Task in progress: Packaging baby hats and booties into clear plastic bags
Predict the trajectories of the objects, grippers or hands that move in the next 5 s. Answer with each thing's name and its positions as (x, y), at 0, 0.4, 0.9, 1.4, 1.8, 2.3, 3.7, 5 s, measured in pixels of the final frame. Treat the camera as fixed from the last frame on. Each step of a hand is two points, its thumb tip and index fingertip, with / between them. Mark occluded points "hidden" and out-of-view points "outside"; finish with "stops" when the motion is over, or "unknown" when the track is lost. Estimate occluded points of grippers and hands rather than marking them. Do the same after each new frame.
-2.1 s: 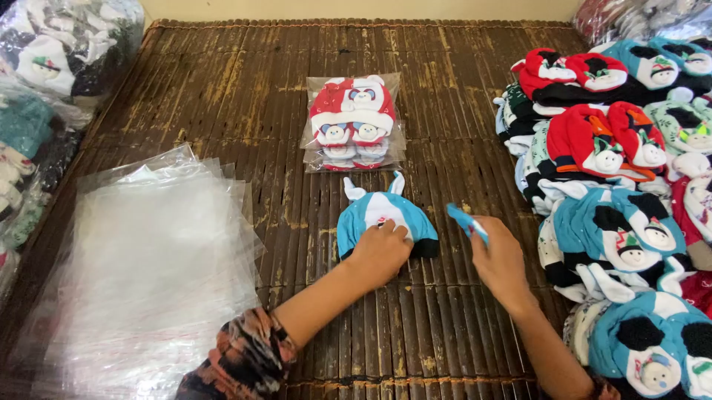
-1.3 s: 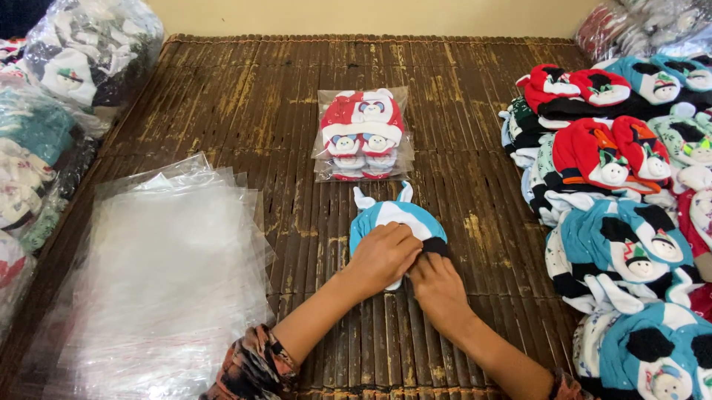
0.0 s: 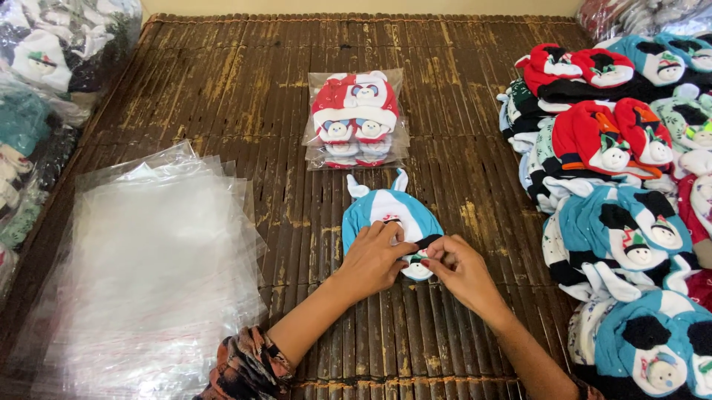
blue and white baby hat: (389, 220) (390, 221) (392, 223) (390, 224) (388, 224) (388, 225) (388, 225) (439, 286)
blue snowman bootie: (418, 267) (422, 264) hidden hidden hidden (420, 265) hidden (491, 325)
blue snowman bootie: (388, 276) (388, 276) (379, 270) (379, 271) (376, 273) (379, 274) (379, 274) (446, 340)
clear plastic bag: (162, 256) (162, 256) (162, 256) (162, 256) (162, 256) (162, 256) (332, 229) (332, 218)
left hand: (404, 264)/(410, 251) (398, 256)/(402, 249) (359, 262)/(364, 253) (362, 266)/(365, 259) (358, 267)/(359, 268) (244, 275)/(253, 259) (386, 253)/(378, 231) (363, 250)/(372, 237)
right hand: (428, 264)/(428, 257) (442, 248)/(433, 231) (390, 268)/(391, 262) (385, 280)/(385, 264) (382, 257)/(384, 259) (441, 238)/(434, 237) (388, 258)/(385, 261) (468, 292)/(457, 249)

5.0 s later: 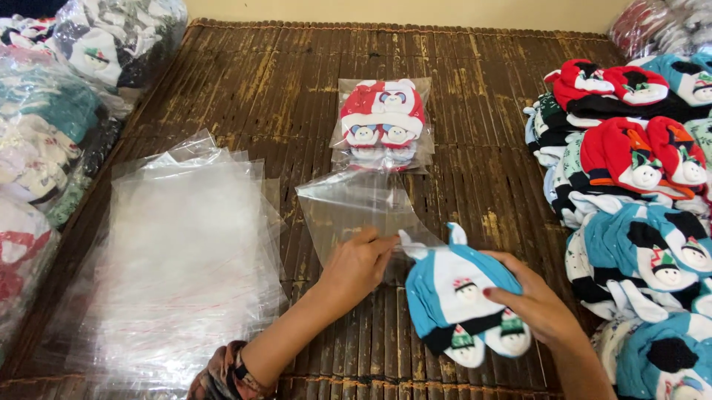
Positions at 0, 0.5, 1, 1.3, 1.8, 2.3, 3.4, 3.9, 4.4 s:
blue and white baby hat: (458, 291) (481, 309) (424, 298) (431, 297) (435, 279) (432, 279) (440, 280) (431, 277) (431, 276)
blue snowman bootie: (510, 334) (532, 358) (505, 332) (492, 320) (474, 301) hidden (478, 305) (465, 313) (463, 319)
blue snowman bootie: (464, 346) (485, 366) (440, 338) (439, 346) (433, 340) (427, 329) (431, 338) (429, 332) (429, 332)
clear plastic bag: (358, 217) (366, 225) (360, 222) (365, 227) (369, 227) (373, 226) (377, 225) (379, 231) (382, 232)
left hand: (385, 251)/(394, 238) (391, 262)/(397, 251) (400, 256)/(405, 254) (409, 257)/(419, 239) (434, 270)/(440, 246) (440, 277)/(441, 250) (435, 276)/(436, 250) (434, 291)/(428, 251) (428, 291)/(431, 260)
right hand: (488, 300)/(478, 257) (521, 319)/(516, 281) (444, 284)/(446, 266) (410, 299)/(405, 278) (414, 295)/(416, 288) (434, 291)/(434, 280) (406, 309)/(399, 282) (472, 279)/(485, 263) (454, 287)/(456, 271)

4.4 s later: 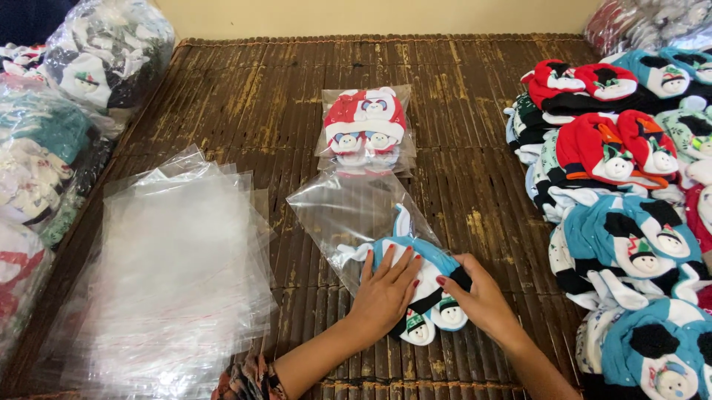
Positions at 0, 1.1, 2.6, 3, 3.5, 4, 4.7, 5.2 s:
blue and white baby hat: (416, 272) (399, 245) (400, 254) (398, 248) (394, 259) (387, 246) (378, 228) (374, 222)
blue snowman bootie: (449, 312) (417, 297) stops
clear plastic bag: (365, 231) (391, 229) (390, 241) (389, 234) (389, 248) (387, 246) (381, 244) (379, 247)
left hand: (414, 287)/(416, 258) (369, 287)/(373, 273) (405, 301)/(405, 262) (400, 293)/(422, 271) (407, 324)/(432, 302) (416, 298)/(428, 276) (409, 309)/(421, 280) (332, 276)/(323, 237)
right hand: (440, 283)/(442, 267) (449, 280)/(442, 253) (447, 312)/(460, 298) (396, 318)/(391, 276) (393, 353)/(389, 309) (362, 345)/(365, 308) (361, 262)/(363, 226) (436, 344)/(422, 334)

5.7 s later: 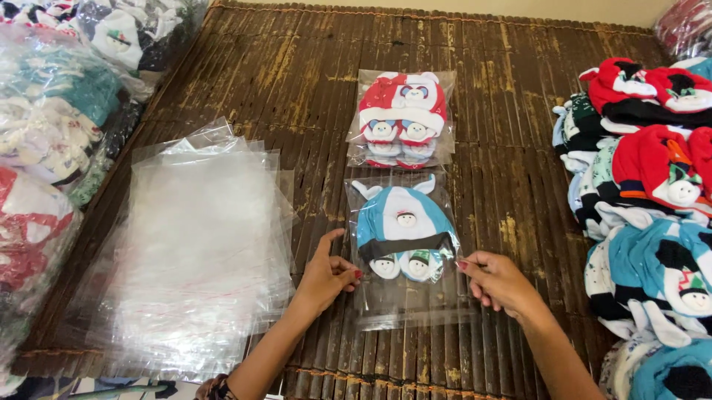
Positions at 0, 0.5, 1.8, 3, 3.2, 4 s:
blue and white baby hat: (404, 220) (407, 222) (409, 223) (405, 86) (408, 86) (408, 75)
blue snowman bootie: (421, 264) (421, 266) (421, 268) (413, 122) (415, 123) (418, 104)
blue snowman bootie: (385, 266) (385, 266) (384, 264) (379, 121) (382, 121) (382, 103)
clear plastic bag: (408, 249) (410, 248) (409, 236) (403, 98) (405, 98) (407, 85)
left hand: (357, 273)/(342, 234) (356, 277)/(353, 273) (353, 261)/(344, 251) (368, 114)/(360, 102) (371, 113)/(362, 101) (373, 140)/(364, 96)
right hand: (465, 263)/(462, 270) (471, 266)/(467, 272) (470, 268)/(468, 251) (449, 121)/(448, 103) (453, 120)/(451, 104) (679, 229)/(664, 206)

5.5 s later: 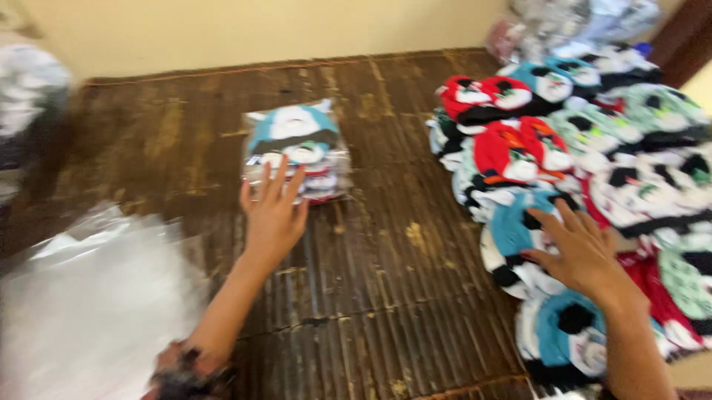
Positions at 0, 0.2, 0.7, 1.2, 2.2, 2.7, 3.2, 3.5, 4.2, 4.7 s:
blue and white baby hat: (523, 231) (523, 231) (560, 201) (359, 288) (354, 280) (348, 272) stops
blue snowman bootie: (567, 211) (567, 211) (473, 243) (381, 274) (408, 249) stops
blue snowman bootie: (543, 231) (509, 245) (428, 278) (353, 308) (341, 293) (341, 293) (342, 283) (344, 289) (350, 305) (346, 319)
left hand: (303, 201)/(303, 167) (335, 250)/(341, 228) (348, 317)/(361, 295) (345, 295)/(348, 283) (311, 276)/(296, 246) (315, 270)/(302, 248) (321, 280)/(314, 278) (354, 320)/(347, 304) (335, 275)/(334, 273) (338, 297)/(340, 287)
right hand: (529, 256)/(535, 213) (515, 258)/(528, 212) (584, 192)/(581, 186) (356, 311)/(340, 293) (408, 248)/(408, 241) (387, 256)/(386, 251) (359, 308)/(343, 281) (390, 256)/(382, 248) (359, 313)/(358, 293) (344, 335)/(343, 310)

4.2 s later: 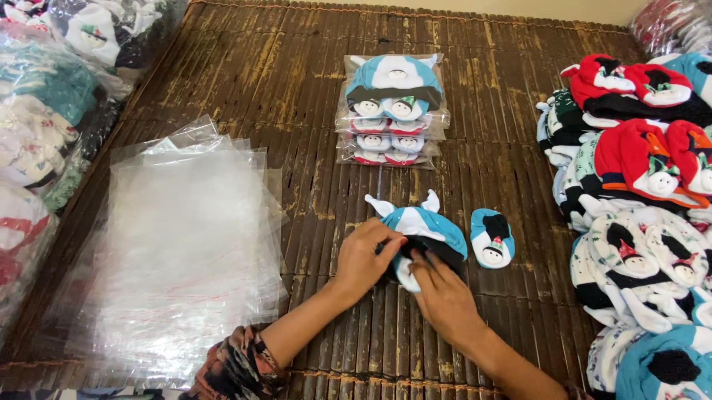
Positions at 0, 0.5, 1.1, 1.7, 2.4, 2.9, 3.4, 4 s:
blue snowman bootie: (408, 274) (402, 287) (399, 278) (401, 279) (405, 281) (405, 287) stops
left hand: (400, 242)/(399, 239) (400, 264)/(405, 254) (389, 262)/(391, 256) (389, 269)/(393, 257) (392, 271)/(403, 249) (393, 275)/(401, 264) (397, 272)/(400, 271) (425, 258)/(431, 253)
right hand: (412, 285)/(415, 266) (394, 302)/(396, 277) (399, 291)/(401, 271) (416, 290)/(411, 276) (409, 285)/(414, 274) (414, 280)/(415, 275) (471, 253)/(464, 248) (508, 243)/(506, 238)

